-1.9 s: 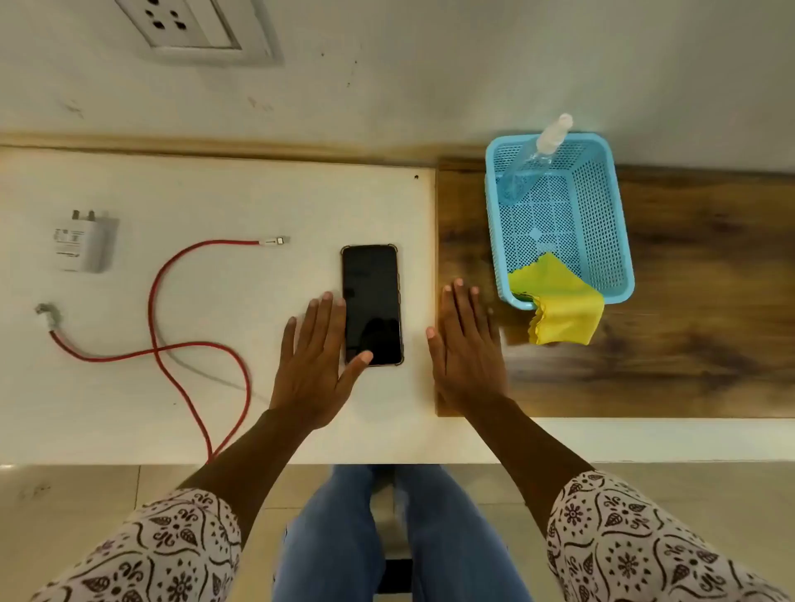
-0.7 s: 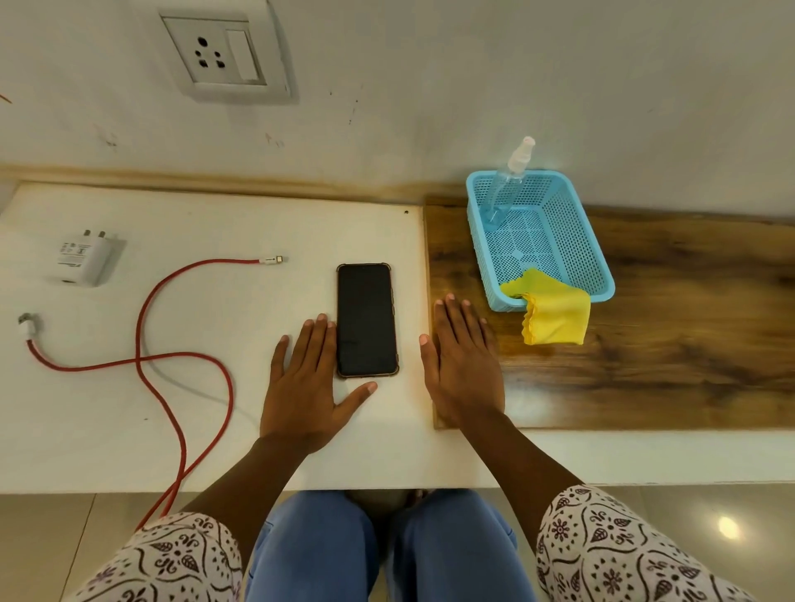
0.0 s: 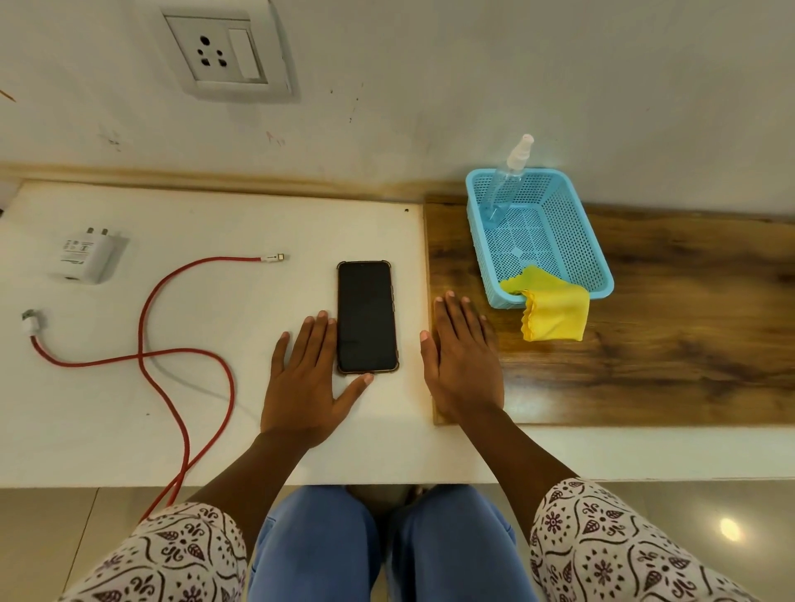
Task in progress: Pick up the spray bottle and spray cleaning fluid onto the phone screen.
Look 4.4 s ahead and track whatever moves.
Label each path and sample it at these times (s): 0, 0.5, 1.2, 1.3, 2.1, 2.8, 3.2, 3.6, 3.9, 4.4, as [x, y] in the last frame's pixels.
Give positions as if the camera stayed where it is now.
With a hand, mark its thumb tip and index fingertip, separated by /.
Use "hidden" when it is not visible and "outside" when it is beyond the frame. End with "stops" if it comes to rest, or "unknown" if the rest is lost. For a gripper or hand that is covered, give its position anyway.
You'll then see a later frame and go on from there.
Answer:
small clear spray bottle with white nozzle: [508, 180] [508, 180] [508, 180] [508, 180] [508, 180] [512, 165] [480, 122] hidden hidden hidden
right hand: [428, 334]/[442, 299] [429, 334]/[441, 298] [427, 334]/[441, 298] [428, 334]/[441, 299] [464, 225]/[474, 193] [520, 157]/[535, 123] [488, 96]/[495, 43] [383, 303]/[352, 269] [386, 295]/[354, 266] [406, 262]/[379, 228]

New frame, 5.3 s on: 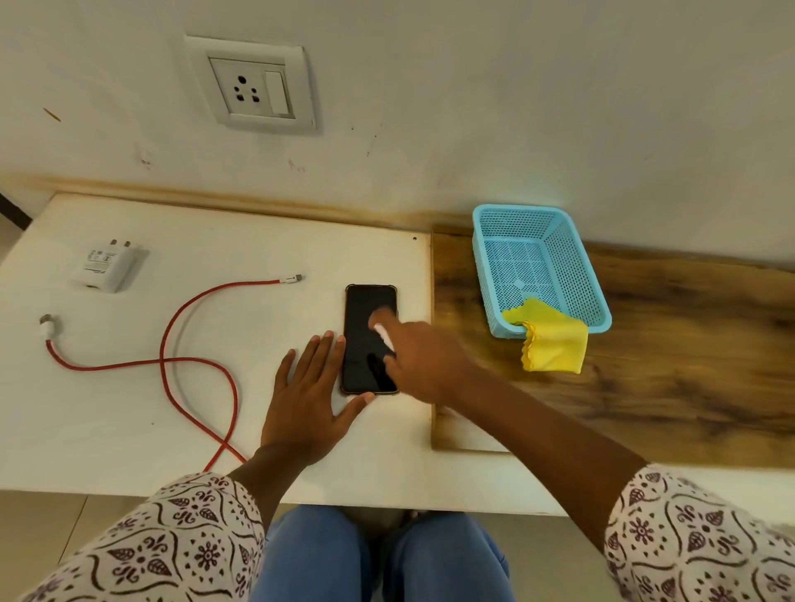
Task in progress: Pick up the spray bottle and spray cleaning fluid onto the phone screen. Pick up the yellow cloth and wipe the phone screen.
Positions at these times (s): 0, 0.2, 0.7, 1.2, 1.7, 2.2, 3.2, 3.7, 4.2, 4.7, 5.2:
small clear spray bottle with white nozzle: [389, 344] [385, 372] [414, 337] [528, 204] [515, 204] [511, 218] stops
yellow cleaning cloth: [550, 335] [550, 335] [550, 335] [550, 335] [550, 335] [550, 335] [555, 283] [447, 264] [400, 295] [409, 326] [413, 312]
left hand: [366, 391]/[337, 337] [367, 392]/[338, 338] [366, 391]/[338, 337] [366, 390]/[339, 335] [365, 391]/[338, 337] [366, 391]/[339, 336] [369, 391]/[339, 333] [450, 277]/[443, 220] [375, 199]/[388, 217] [400, 211]/[412, 224] [374, 186]/[357, 177]
right hand: [386, 353]/[372, 318] [385, 383]/[367, 345] [398, 315]/[393, 284] [539, 178]/[568, 151] [501, 199]/[532, 177] [619, 302]/[633, 294] [559, 258]/[567, 252] [448, 241]/[441, 233] [433, 275]/[424, 254] [410, 300]/[399, 281] [422, 289]/[412, 268]

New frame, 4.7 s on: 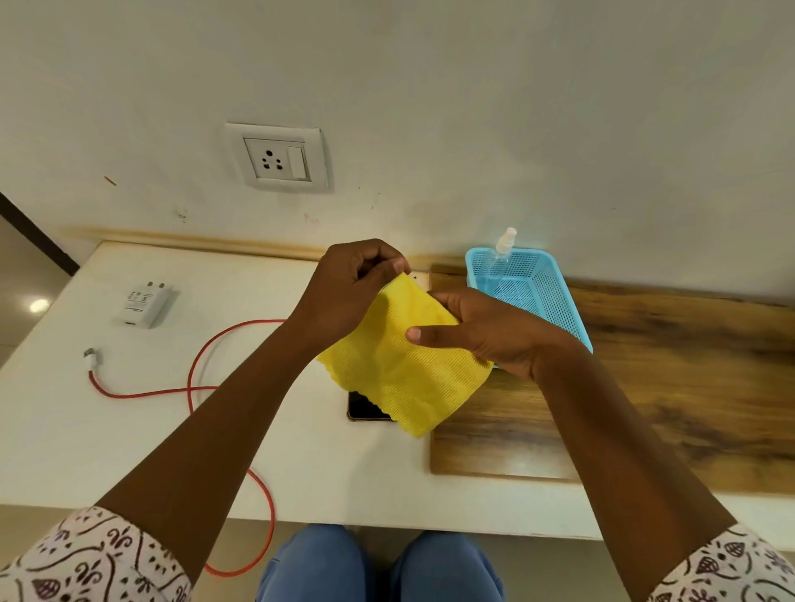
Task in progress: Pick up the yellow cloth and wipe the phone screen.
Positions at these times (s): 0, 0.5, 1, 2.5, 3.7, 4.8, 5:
yellow cleaning cloth: [404, 354] [405, 343] [421, 338] [399, 314] [367, 331] [383, 393] [377, 414]
left hand: [398, 261]/[408, 271] [377, 243]/[363, 235] [429, 339]/[412, 299] [381, 417]/[351, 370] [374, 410]/[348, 367] [380, 411]/[349, 369] [378, 412]/[349, 375]
right hand: [406, 333]/[398, 317] [416, 324]/[408, 307] [415, 319]/[404, 266] [396, 331]/[390, 314] [366, 353]/[359, 326] [389, 414]/[383, 384] [393, 423]/[373, 399]

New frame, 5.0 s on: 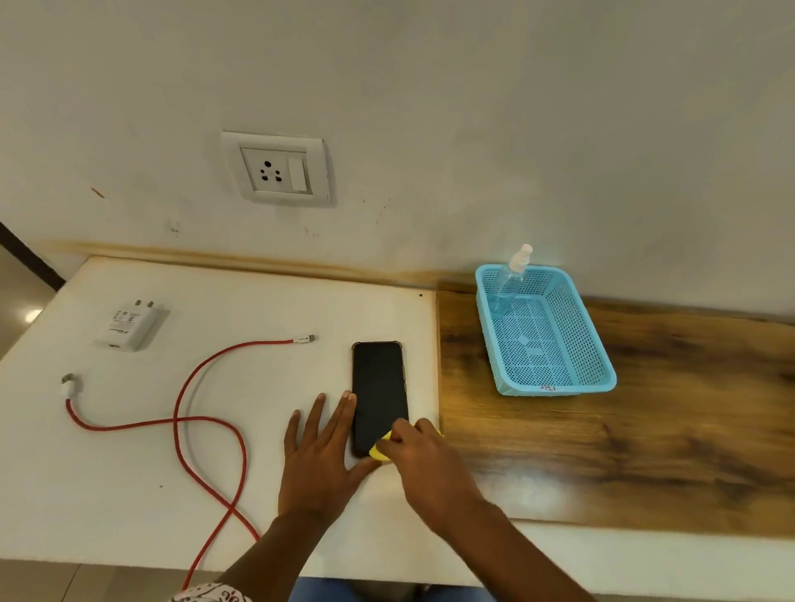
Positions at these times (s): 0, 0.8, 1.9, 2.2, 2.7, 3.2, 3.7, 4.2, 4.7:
yellow cleaning cloth: [381, 448] [398, 332] [394, 414] [395, 436] [379, 467] [404, 330] [402, 365] [406, 414] [367, 465]
left hand: [384, 448]/[351, 403] [381, 445]/[348, 410] [386, 448]/[350, 401] [379, 443]/[355, 418] [381, 447]/[355, 418] [383, 445]/[351, 418] [382, 440]/[352, 422] [379, 439]/[351, 419] [382, 444]/[350, 430]
right hand: [399, 460]/[378, 432] [402, 348]/[402, 326] [405, 432]/[390, 405] [360, 474]/[353, 441] [373, 459]/[363, 433] [409, 353]/[411, 321] [361, 389]/[355, 361] [372, 445]/[365, 407] [376, 460]/[359, 434]

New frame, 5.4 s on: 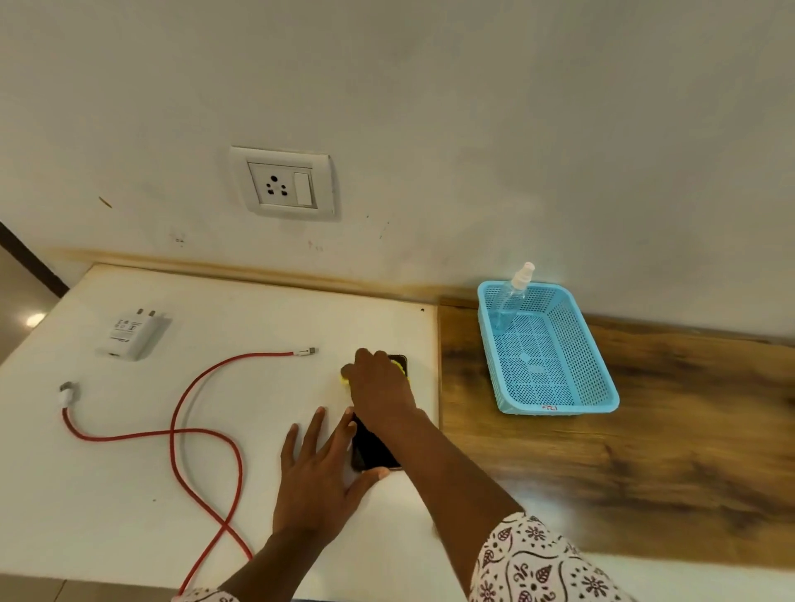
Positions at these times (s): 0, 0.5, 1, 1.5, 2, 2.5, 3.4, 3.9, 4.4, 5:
yellow cleaning cloth: [388, 369] [367, 427] [361, 474] [413, 446] [411, 445] [494, 410] [469, 394] [467, 425] [477, 427] [473, 401]
left hand: [382, 461]/[353, 432] [379, 453]/[351, 440] [381, 461]/[354, 438] [384, 419]/[394, 413] [410, 421]/[417, 399] [451, 430]/[444, 380] [418, 328]/[438, 338] [399, 291]/[425, 307] [438, 320]/[438, 315] [451, 286]/[431, 279]
right hand: [366, 391]/[353, 372] [364, 456]/[359, 422] [372, 477]/[361, 439] [425, 403]/[411, 398] [460, 392]/[417, 409] [484, 374]/[488, 364] [527, 342]/[520, 334] [532, 394]/[461, 328] [530, 380]/[474, 345] [521, 302]/[508, 300]

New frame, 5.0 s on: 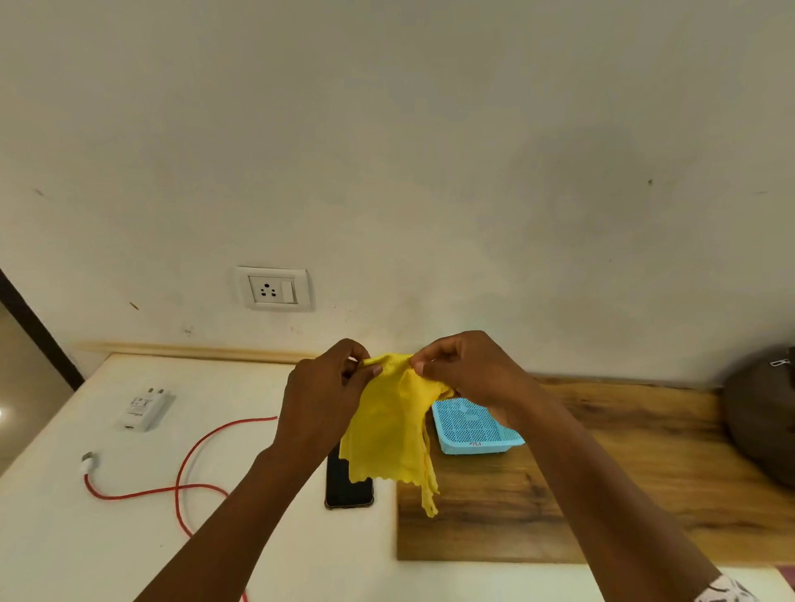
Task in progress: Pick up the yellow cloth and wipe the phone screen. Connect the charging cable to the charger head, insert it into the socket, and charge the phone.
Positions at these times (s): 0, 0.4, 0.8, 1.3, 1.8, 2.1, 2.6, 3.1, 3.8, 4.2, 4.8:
yellow cleaning cloth: [391, 423] [402, 406] [409, 376] [402, 382] [468, 387] [486, 406] [480, 445] [479, 445] [474, 447] [469, 447] [467, 452]
left hand: [375, 355]/[366, 352] [407, 351]/[399, 351] [427, 392]/[408, 347] [397, 403]/[378, 417] [447, 381]/[450, 378] [468, 388]/[446, 368] [473, 455]/[468, 426] [475, 448]/[469, 424] [462, 443]/[463, 427] [451, 440]/[453, 416] [345, 444]/[348, 426]
right hand: [414, 362]/[410, 361] [417, 345]/[416, 348] [410, 345]/[423, 345] [428, 341]/[425, 346] [490, 376]/[487, 362] [495, 411]/[497, 386] [489, 444]/[488, 434] [489, 444]/[491, 426] [486, 451]/[479, 436] [486, 451]/[479, 441] [481, 455]/[473, 420]

